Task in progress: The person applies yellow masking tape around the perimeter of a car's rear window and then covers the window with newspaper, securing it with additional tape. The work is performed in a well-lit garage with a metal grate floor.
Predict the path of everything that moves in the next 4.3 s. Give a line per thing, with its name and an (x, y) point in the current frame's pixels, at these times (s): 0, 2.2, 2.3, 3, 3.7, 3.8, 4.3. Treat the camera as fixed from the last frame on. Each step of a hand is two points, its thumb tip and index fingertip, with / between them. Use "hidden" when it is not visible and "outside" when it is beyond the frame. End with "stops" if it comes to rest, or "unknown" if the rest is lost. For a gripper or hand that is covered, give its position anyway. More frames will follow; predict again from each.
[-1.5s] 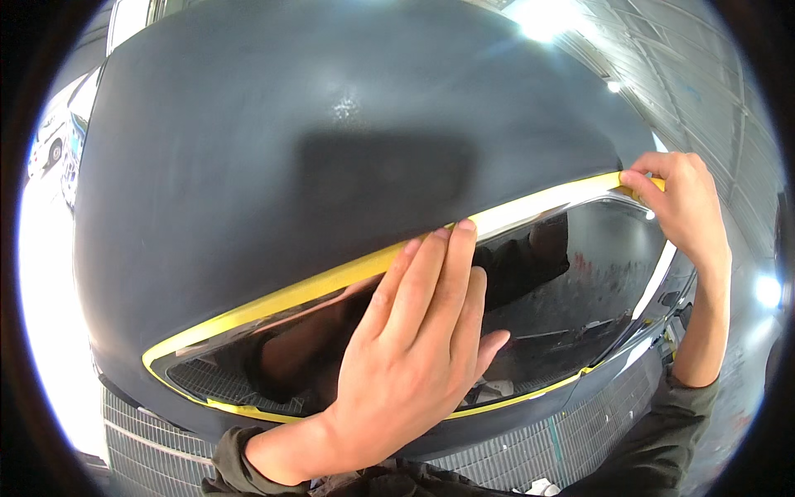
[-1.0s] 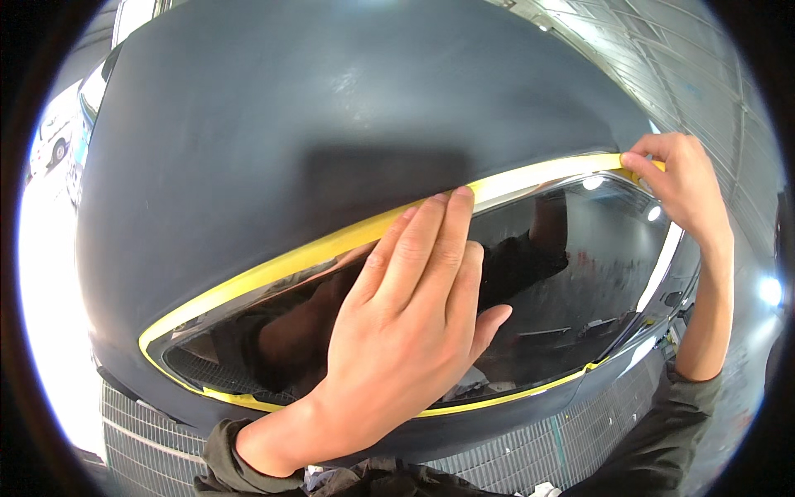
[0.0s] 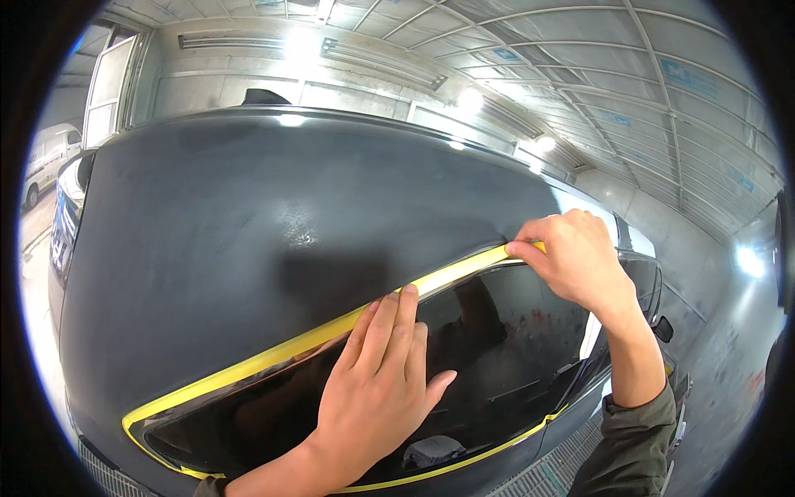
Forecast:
yellow masking tape roll: (542, 248) (559, 250) (559, 251) (565, 240) (576, 257) (581, 290) (588, 260)
left hand: (440, 378)/(411, 333) (471, 362)/(444, 308) (466, 365)/(436, 311) (490, 348)/(472, 288) (495, 336)/(475, 283) (494, 336)/(478, 284) (481, 336)/(476, 288)
right hand: (515, 248)/(525, 245) (544, 245)/(549, 245) (544, 246)/(550, 246) (550, 233)/(559, 236) (552, 278)/(551, 240) (566, 333)/(560, 282) (574, 256)/(581, 258)

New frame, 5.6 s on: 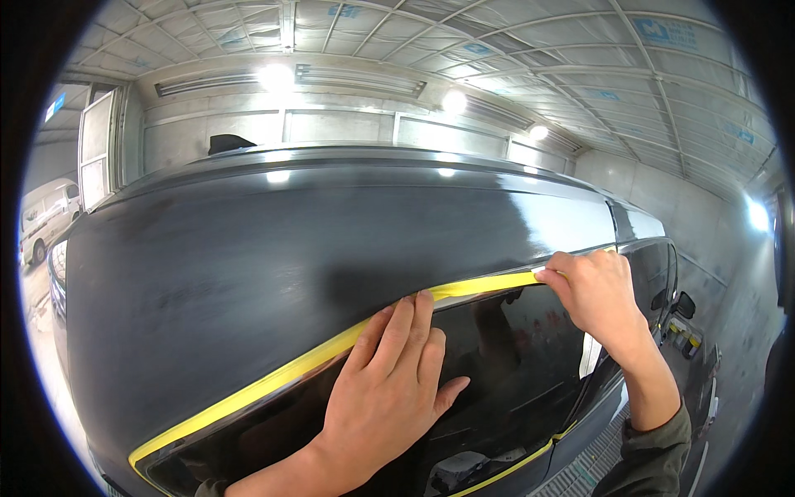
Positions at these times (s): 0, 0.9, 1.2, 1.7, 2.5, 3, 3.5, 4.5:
yellow masking tape roll: (565, 273) (564, 269) (580, 277) (628, 245) (622, 235) (620, 239) (615, 245) (620, 247)
left hand: (453, 382)/(431, 340) (474, 376)/(453, 330) (460, 367)/(453, 325) (439, 363)/(438, 336) (432, 361)/(437, 336) (441, 356)/(444, 331) (446, 357)/(447, 332) (435, 352)/(434, 321)
right hand: (544, 274)/(556, 272) (540, 269)/(552, 267) (554, 278)/(551, 261) (624, 257)/(623, 256) (620, 233)/(623, 238) (614, 238)/(619, 241) (608, 245)/(613, 247) (610, 245)/(614, 248)

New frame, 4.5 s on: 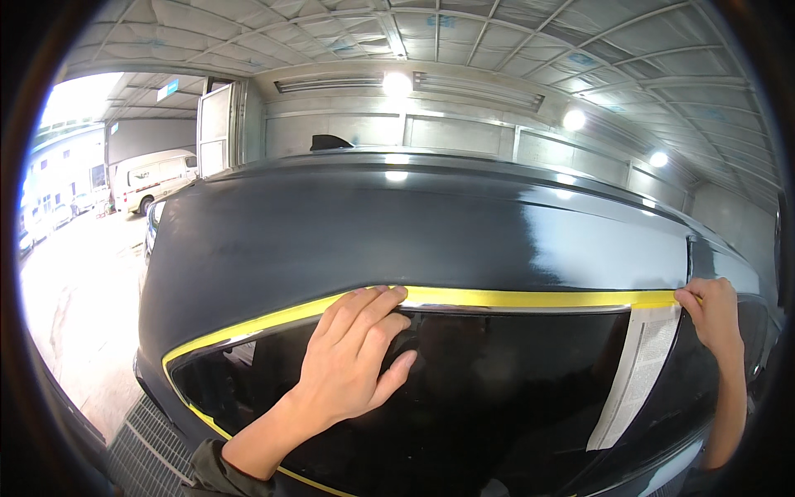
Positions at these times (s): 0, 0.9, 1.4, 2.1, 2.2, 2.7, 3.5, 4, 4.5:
yellow masking tape roll: (693, 297) (690, 297) (692, 293) (690, 302) (689, 299) (692, 296) (713, 285) (696, 285) (694, 292)
left hand: (404, 355)/(399, 322) (401, 330)/(400, 289) (410, 332)/(407, 292) (419, 342)/(416, 293) (429, 345)/(427, 294) (429, 346)/(427, 297) (429, 342)/(429, 295) (430, 344)/(431, 293) (434, 346)/(440, 296)
right hand: (681, 293)/(686, 298) (684, 296)/(690, 299) (685, 294)/(692, 298) (676, 298)/(682, 303) (677, 296)/(684, 301) (682, 295)/(687, 300) (704, 284)/(710, 291) (685, 283)/(693, 288) (682, 290)/(690, 295)

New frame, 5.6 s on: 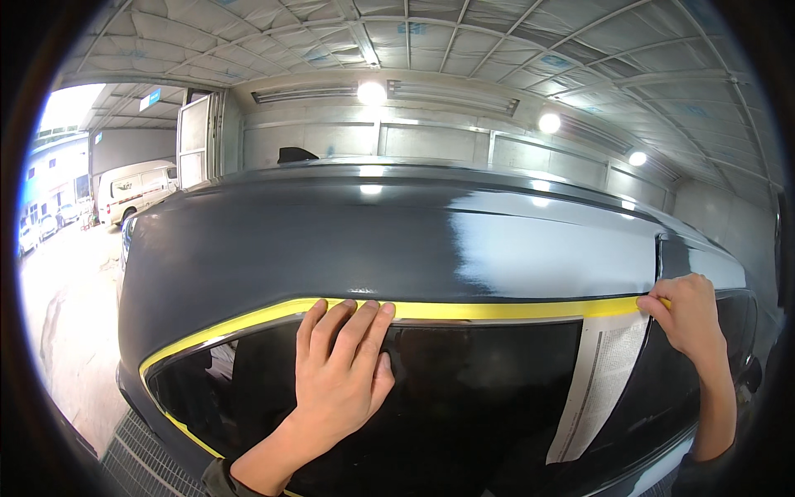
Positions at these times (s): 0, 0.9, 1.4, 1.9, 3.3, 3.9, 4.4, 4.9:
yellow masking tape roll: (663, 302) (661, 304) (661, 305) (658, 310) (681, 310) (664, 295) stops
left hand: (376, 358)/(388, 309) (426, 365)/(446, 313) (466, 373)/(485, 317) unknown
right hand: (643, 300)/(654, 303) (642, 305)/(653, 306) (641, 307)/(653, 308) (641, 309)/(652, 312) (643, 333)/(659, 331) (633, 308)/(647, 316) (642, 315)/(643, 316) (642, 315)/(642, 316)

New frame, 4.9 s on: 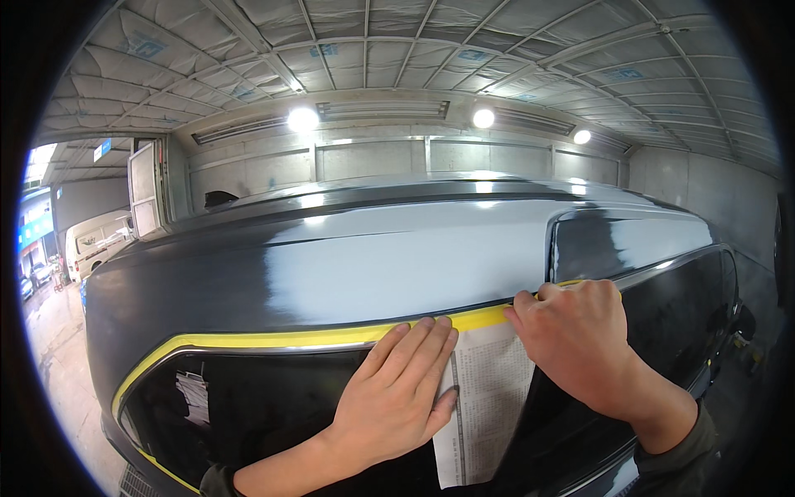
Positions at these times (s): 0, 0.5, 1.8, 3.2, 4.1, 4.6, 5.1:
yellow masking tape roll: (566, 287) (580, 379) (607, 276) (609, 275) (633, 283) (646, 288) hidden
left hand: (451, 395)/(448, 335) (458, 390)/(455, 334) (475, 386)/(476, 328) (514, 375)/(525, 321) (507, 357)/(527, 325) stops
right hand: (539, 318)/(540, 318) (544, 433)/(534, 375) (571, 294)/(589, 304) (578, 298)/(592, 307) (582, 298)/(589, 309) (580, 308)/(587, 312) (575, 313)/(586, 308)

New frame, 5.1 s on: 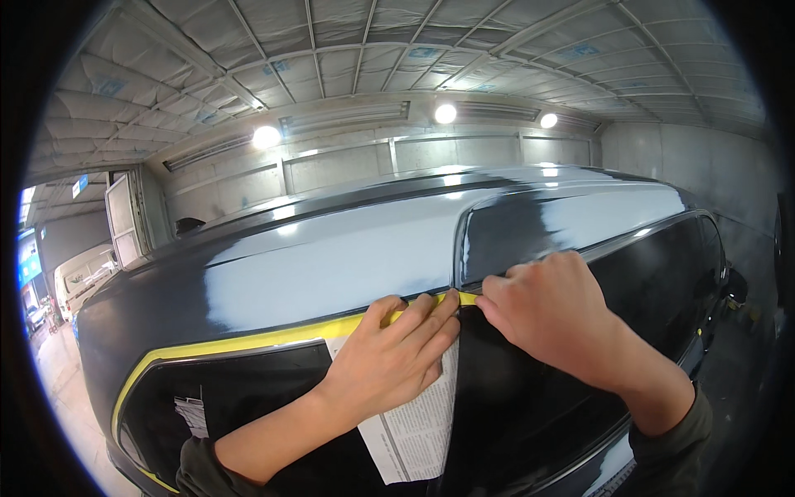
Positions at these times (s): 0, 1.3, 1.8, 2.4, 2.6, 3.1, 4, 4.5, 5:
yellow masking tape roll: hidden (628, 347) (635, 409) (585, 448) (571, 455) (530, 487) outside outside outside
left hand: (432, 349)/(447, 320) (431, 335)/(446, 312) (457, 353)/(461, 322) (429, 366)/(426, 310) (322, 383)/(312, 333) (244, 388)/(229, 351) (138, 437)/(127, 418) (127, 446)/(120, 431) (139, 467)/(133, 456)
right hand: (500, 303)/(512, 298) (629, 330)/(623, 337) (642, 396)/(633, 404) (602, 427)/(591, 440) (591, 433)/(581, 446) (542, 470)/(534, 471) outside outside outside

